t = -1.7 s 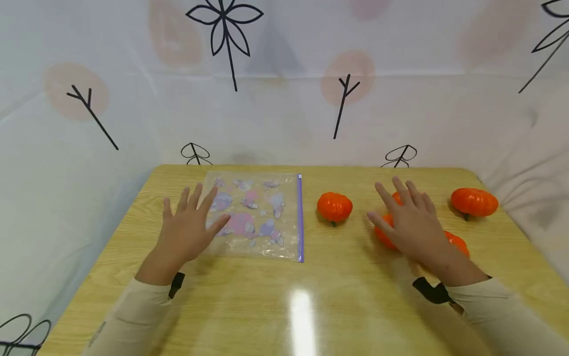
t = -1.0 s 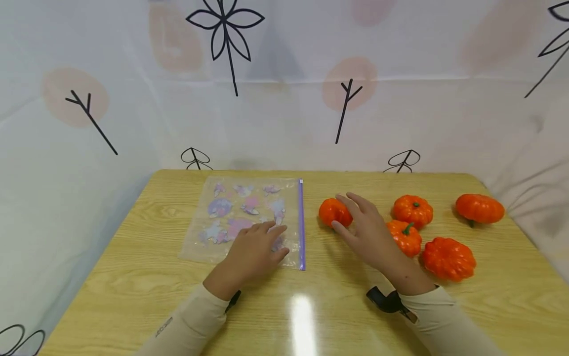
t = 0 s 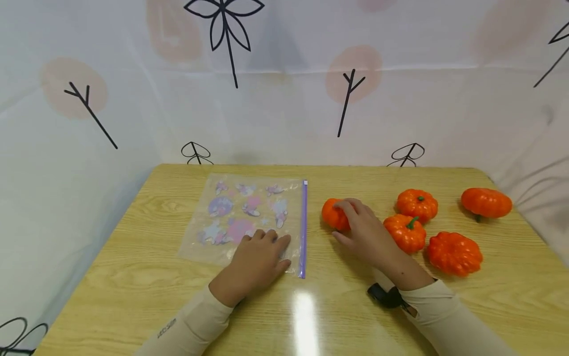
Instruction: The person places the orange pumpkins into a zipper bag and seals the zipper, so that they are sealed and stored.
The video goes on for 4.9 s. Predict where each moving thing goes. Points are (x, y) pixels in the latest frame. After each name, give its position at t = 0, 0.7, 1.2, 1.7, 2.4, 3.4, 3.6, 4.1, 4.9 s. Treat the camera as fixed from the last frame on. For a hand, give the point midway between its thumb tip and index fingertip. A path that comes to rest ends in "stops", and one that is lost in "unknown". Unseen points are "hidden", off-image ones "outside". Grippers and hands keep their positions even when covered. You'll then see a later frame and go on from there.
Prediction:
clear patterned zipper bag with purple zip: (249, 222) (246, 226) (245, 230) (243, 231) stops
small orange pumpkin: (338, 215) (339, 215) (337, 216) (337, 218) (336, 217) (333, 220) (333, 220) (331, 222) (326, 221)
left hand: (298, 251) (299, 259) (300, 264) (301, 270) (297, 269) (296, 264) (296, 265) (293, 269) (291, 272)

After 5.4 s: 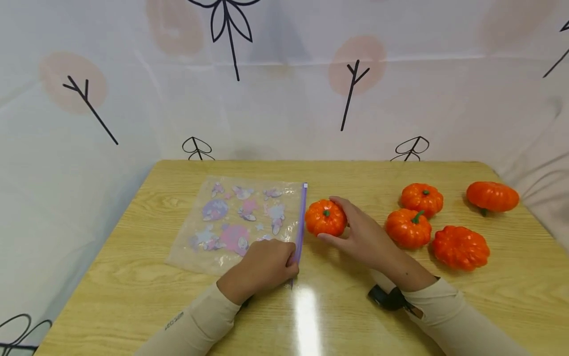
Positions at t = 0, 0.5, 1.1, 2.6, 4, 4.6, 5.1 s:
clear patterned zipper bag with purple zip: (244, 227) (244, 225) (246, 223) (258, 216) (262, 221) stops
small orange pumpkin: (325, 219) (323, 222) (317, 227) (314, 230) (311, 233) (307, 234) (305, 234)
left hand: (296, 267) (296, 266) (298, 258) (306, 250) (312, 253) (314, 256) (314, 258)
right hand: (333, 216) (329, 220) (324, 225) (324, 230) (323, 235) stops

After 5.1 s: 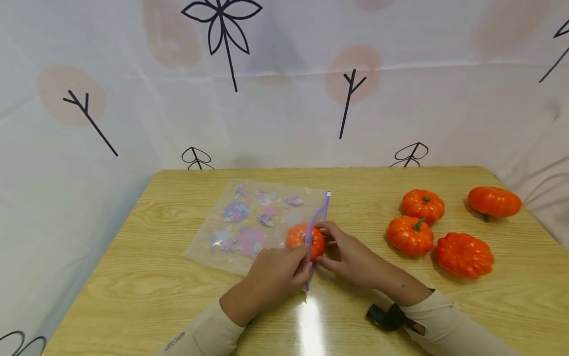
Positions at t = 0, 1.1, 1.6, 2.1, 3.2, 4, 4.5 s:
small orange pumpkin: (306, 242) (302, 241) (300, 242) (298, 241) (295, 240) stops

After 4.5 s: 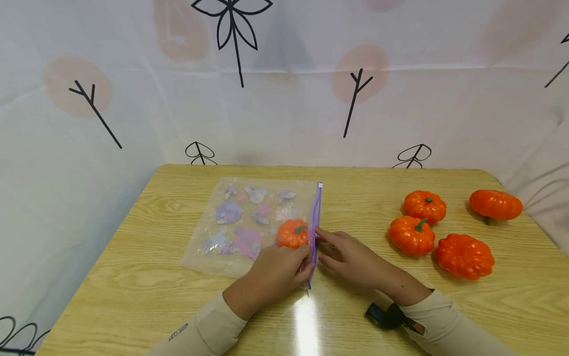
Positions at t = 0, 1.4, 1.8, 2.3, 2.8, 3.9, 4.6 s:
right hand: (325, 242) (325, 248) (333, 252) (348, 245) (365, 230) (388, 214) (398, 216)

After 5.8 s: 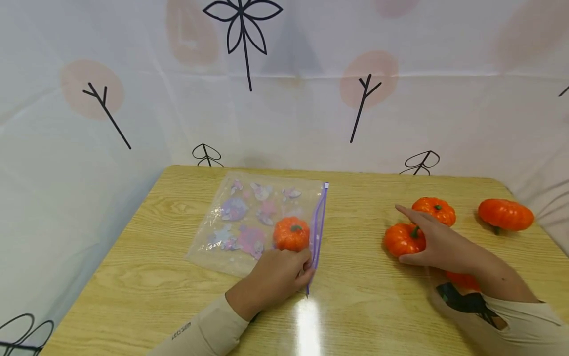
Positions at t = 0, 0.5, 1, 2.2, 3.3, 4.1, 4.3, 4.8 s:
orange pumpkin with long green stem: (405, 241) (395, 238) (390, 238) (348, 229) (334, 240) (331, 242) stops
right hand: (405, 232) (400, 229) (395, 233) (354, 230) (341, 241) (337, 243) stops

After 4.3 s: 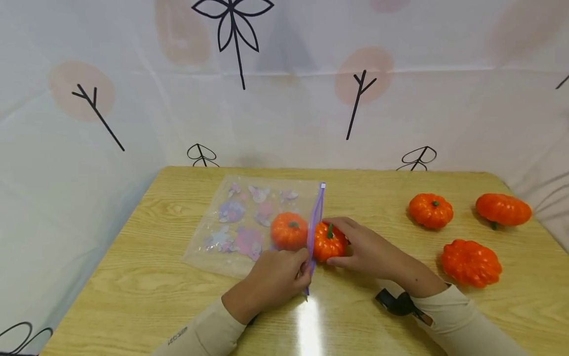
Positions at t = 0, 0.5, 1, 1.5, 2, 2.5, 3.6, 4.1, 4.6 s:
orange pumpkin with long green stem: (327, 241) (324, 241) (322, 242) (320, 242) (318, 243) (316, 243) (315, 243) (314, 244) (311, 246)

